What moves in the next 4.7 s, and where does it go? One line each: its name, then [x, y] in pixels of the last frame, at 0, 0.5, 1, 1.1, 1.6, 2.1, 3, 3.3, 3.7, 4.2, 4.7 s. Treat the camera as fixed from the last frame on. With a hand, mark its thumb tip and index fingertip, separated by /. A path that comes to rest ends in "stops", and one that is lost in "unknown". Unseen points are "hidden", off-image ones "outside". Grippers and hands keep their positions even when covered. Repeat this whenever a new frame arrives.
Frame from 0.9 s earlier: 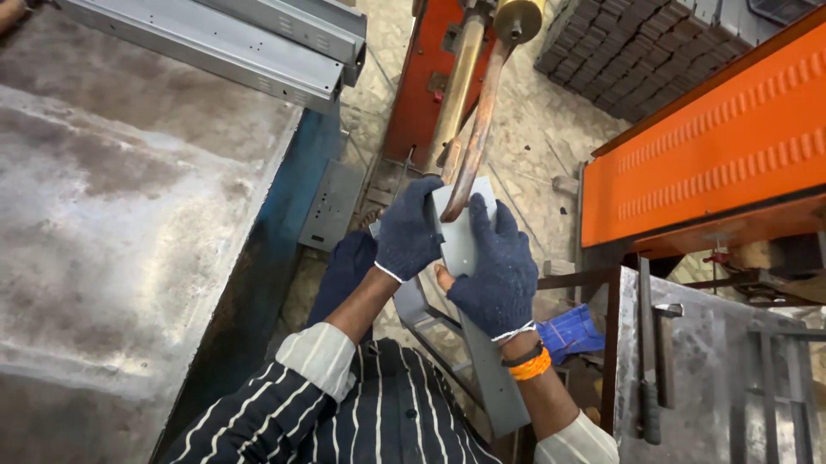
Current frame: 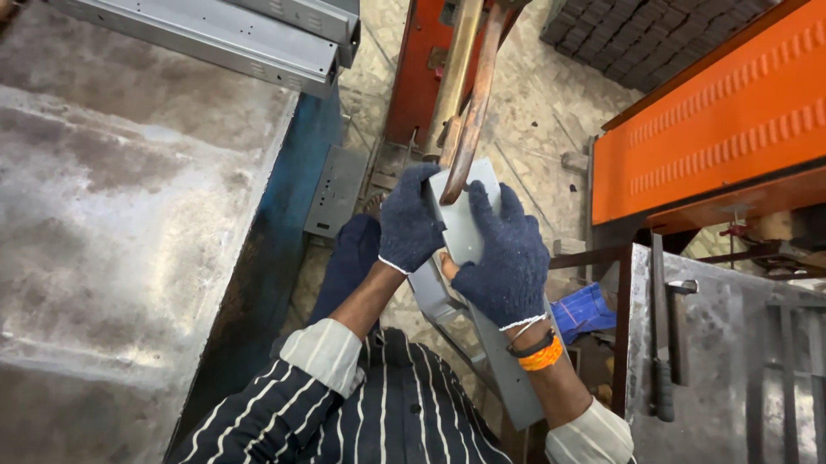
grey sheet-metal frame: [480, 299] [477, 292] [475, 287] [477, 291] [503, 285] [515, 274] [504, 304] [506, 303] [506, 303] [484, 307] [479, 312]
left hand: [457, 207]/[435, 169] [450, 206]/[434, 170] [450, 186]/[433, 154] [456, 192]/[435, 154] [463, 234]/[437, 182] [468, 229]/[435, 185] [464, 234]/[442, 185] [467, 237]/[444, 182] [463, 238]/[444, 185] [458, 239]/[444, 178] [455, 235]/[448, 178]
right hand: [444, 258]/[477, 185] [464, 262]/[475, 186] [443, 239]/[482, 168] [443, 239]/[479, 170] [462, 264]/[473, 195] [477, 260]/[475, 190] [468, 275]/[481, 199] [467, 269]/[481, 196] [466, 271]/[481, 199] [455, 270]/[477, 198] [452, 273]/[486, 204]

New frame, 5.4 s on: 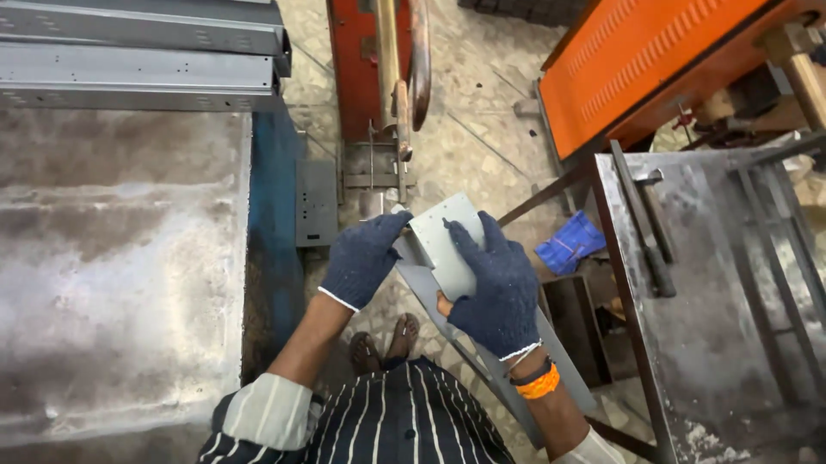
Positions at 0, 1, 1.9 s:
grey sheet-metal frame: [478, 316] [503, 251] [376, 220]
small flat metal strip: hidden [386, 189] [486, 178]
left hand: [394, 248]/[408, 220] [378, 206]/[379, 217] [453, 209]/[454, 189]
right hand: [442, 294]/[451, 225] [621, 274]/[651, 174] [449, 248]/[452, 218]

